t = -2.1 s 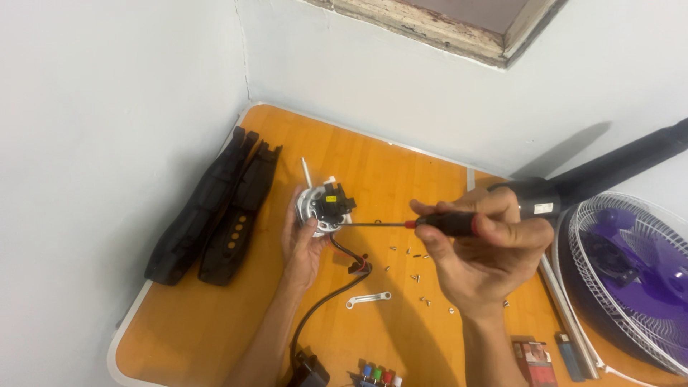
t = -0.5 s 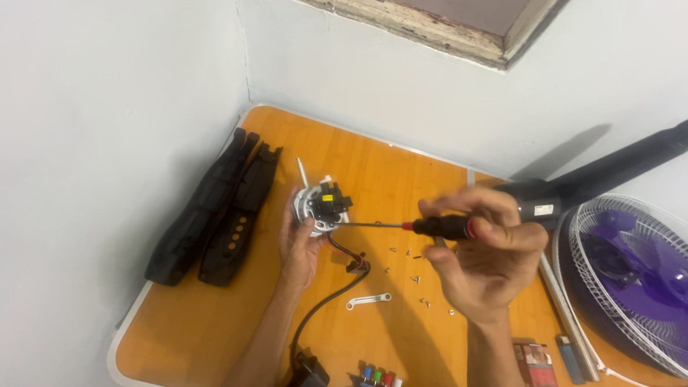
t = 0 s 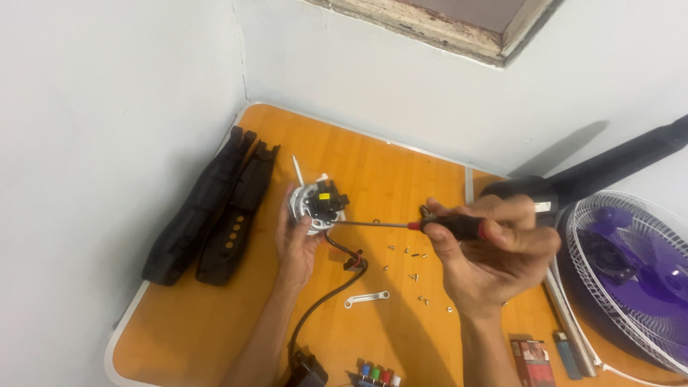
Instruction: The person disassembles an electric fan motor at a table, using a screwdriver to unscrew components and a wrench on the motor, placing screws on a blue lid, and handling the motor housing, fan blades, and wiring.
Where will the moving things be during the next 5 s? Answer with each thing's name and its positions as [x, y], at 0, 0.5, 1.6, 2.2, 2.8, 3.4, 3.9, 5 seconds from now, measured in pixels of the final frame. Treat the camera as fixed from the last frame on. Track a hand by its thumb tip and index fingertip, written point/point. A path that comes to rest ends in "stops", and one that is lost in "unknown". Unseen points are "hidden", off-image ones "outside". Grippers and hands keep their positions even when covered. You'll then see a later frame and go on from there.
silver fan motor with black gearbox: [316, 205] [318, 207] [316, 205] [303, 212] [325, 222] [333, 223] [346, 228] [337, 226]
red and black screwdriver: [416, 225] [413, 224] [453, 256] [417, 316] [412, 311] stops
left hand: [309, 218]/[293, 187] [309, 218]/[294, 186] [314, 221]/[295, 186] [276, 209]/[287, 187] [308, 216]/[317, 195] [319, 217]/[324, 196] [335, 220]/[338, 201] [322, 217]/[329, 198]
right hand: [437, 228]/[490, 222] [443, 229]/[486, 218] [461, 269]/[465, 247] [429, 321]/[426, 314] [418, 298]/[418, 289] [393, 269]/[391, 258] [443, 263]/[442, 259] [398, 236]/[398, 232]

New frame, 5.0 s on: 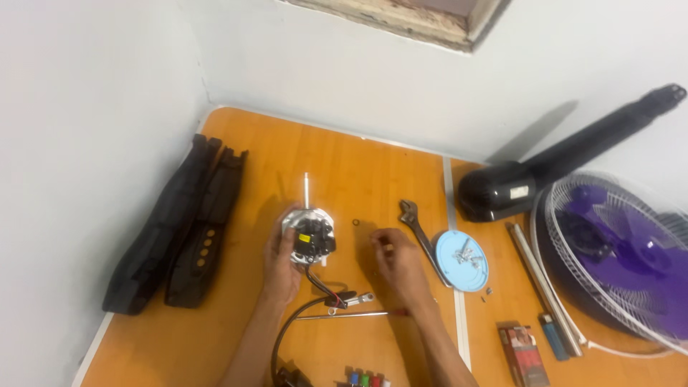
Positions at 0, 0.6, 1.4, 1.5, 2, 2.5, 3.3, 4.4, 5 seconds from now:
red and black screwdriver: [392, 313] [392, 313] [392, 313] [392, 313] [382, 316] [443, 289] [495, 251] [433, 264] [419, 256]
small metal screw: [374, 241] [342, 242] [343, 240] [340, 237] hidden hidden hidden hidden hidden
left hand: [291, 228]/[299, 206] [299, 234]/[308, 209] [308, 236]/[312, 210] [305, 233]/[311, 210] [287, 227]/[296, 206] [277, 224]/[289, 203] [289, 227]/[296, 205] [291, 228]/[298, 207] [281, 226]/[300, 207]
right hand: [374, 240]/[373, 235] [347, 244]/[344, 235] [353, 243]/[350, 234] [349, 244]/[349, 236] [382, 322]/[381, 313] [445, 276]/[433, 272] [457, 239]/[504, 228] [405, 252]/[442, 239] [393, 264]/[392, 246]

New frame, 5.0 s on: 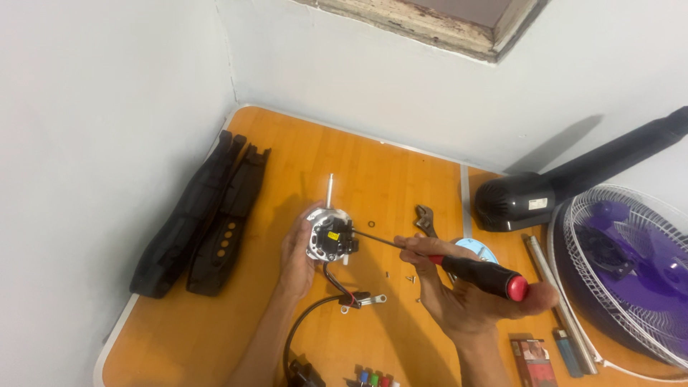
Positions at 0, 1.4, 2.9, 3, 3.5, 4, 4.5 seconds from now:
silver fan motor with black gearbox: [331, 234] [327, 233] [324, 232] [325, 232] [322, 231] [307, 227] [296, 234]
red and black screwdriver: [436, 259] [417, 252] [423, 255] [425, 252] [418, 248] [468, 266] [435, 262]
left hand: [304, 221]/[323, 204] [300, 220]/[318, 204] [299, 220]/[316, 204] [299, 222]/[316, 204] [296, 220]/[312, 203] [309, 236]/[287, 200] [311, 248]/[277, 224]
right hand: [414, 263]/[415, 245] [431, 272]/[479, 264] [452, 275]/[489, 260] [448, 277]/[485, 257] [432, 272]/[485, 251] [493, 285]/[507, 268] [439, 269]/[443, 260]

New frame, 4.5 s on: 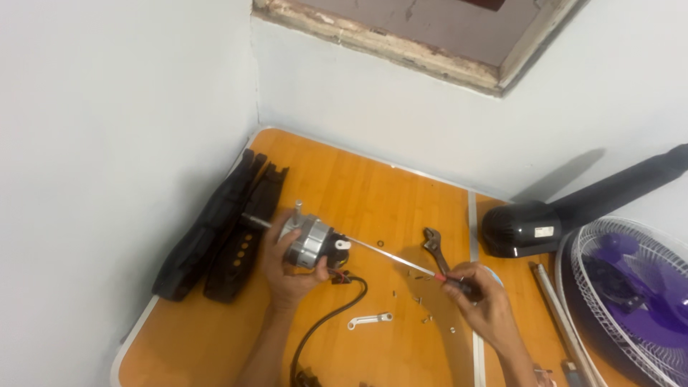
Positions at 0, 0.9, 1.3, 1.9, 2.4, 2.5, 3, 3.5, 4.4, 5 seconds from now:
silver fan motor with black gearbox: [313, 242] [318, 242] [319, 243] [319, 243] [320, 241] [323, 244] [322, 243] [319, 244] [361, 275] [367, 285]
red and black screwdriver: [441, 277] [442, 283] [440, 284] [438, 282] [430, 286] [433, 289] [411, 238] [395, 236] stops
left hand: [325, 257]/[297, 231] [331, 256]/[305, 232] [332, 257]/[306, 232] [332, 256]/[306, 231] [332, 255]/[307, 228] [333, 257]/[309, 230] [330, 255]/[303, 226] [328, 254]/[302, 223] [369, 301]/[371, 247] [373, 318]/[385, 263]
right hand: [445, 286]/[449, 278] [442, 279]/[441, 281] [440, 280]/[436, 283] [438, 287]/[435, 283] [434, 289]/[424, 281] [434, 290]/[423, 284] [412, 242]/[412, 233] [394, 238]/[390, 228] [421, 249]/[418, 242] [417, 275]/[417, 262]

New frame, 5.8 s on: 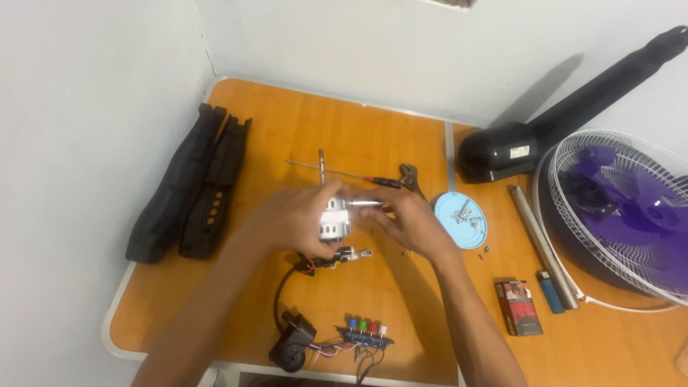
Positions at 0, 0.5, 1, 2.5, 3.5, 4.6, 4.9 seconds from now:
silver fan motor with black gearbox: [333, 220] [333, 211] [324, 208] [333, 224] [330, 215] stops
black plastic fan neck joint: [292, 342] [292, 342] [292, 342] [292, 342] [292, 342] [337, 301] [357, 296]
switch block with coloured buttons: [364, 333] [364, 333] [364, 333] [364, 333] [364, 333] [375, 337] [398, 342]
left hand: [336, 247]/[344, 196] [331, 213]/[327, 168] [334, 239]/[321, 180] [269, 210]/[261, 201] [321, 217]/[307, 208] [298, 247]/[297, 244] [313, 288]/[309, 275]
right hand: [366, 215]/[359, 198] [367, 203]/[366, 197] [365, 214]/[362, 205] [342, 254]/[353, 195] [345, 247]/[358, 186] [332, 305]/[329, 266] [360, 302]/[356, 263]

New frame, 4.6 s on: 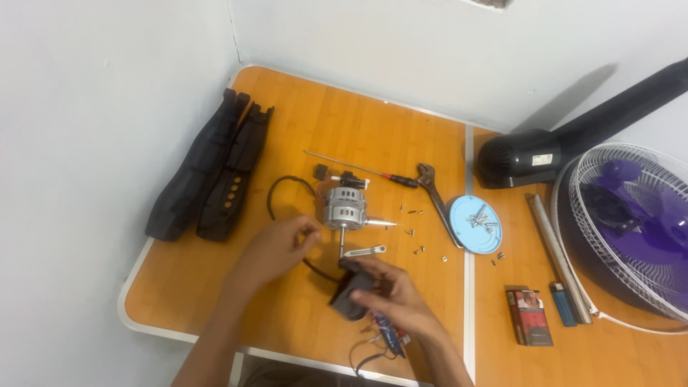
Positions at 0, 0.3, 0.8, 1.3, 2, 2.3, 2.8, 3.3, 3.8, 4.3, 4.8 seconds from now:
silver fan motor with black gearbox: [345, 205] [345, 205] [345, 205] [350, 203] [334, 194] [340, 208] [349, 231] [348, 223] [353, 211] [348, 184] [325, 185]
black plastic fan neck joint: [353, 292] [373, 289] [384, 283] [377, 294] [361, 295] [340, 287] stops
switch block with coloured buttons: [388, 331] [412, 338] [411, 345] [420, 353] [408, 325] stops
left hand: [318, 235]/[316, 233] [329, 278]/[326, 265] [333, 206]/[310, 195] [374, 218]/[330, 186] [353, 216]/[322, 174] [344, 239]/[327, 181] [338, 262]/[342, 211] [329, 244]/[334, 211] [328, 215]/[346, 202] [327, 205]/[324, 168] [341, 226]/[309, 158]
right hand: [348, 295]/[347, 256] [376, 296]/[372, 257] [377, 315]/[380, 258] [380, 329]/[370, 272] [356, 325]/[355, 270] [387, 277]/[390, 260] [379, 194]/[373, 170] [383, 229]/[380, 193] [356, 253]/[370, 186] [351, 223]/[375, 184] [355, 230]/[365, 184]

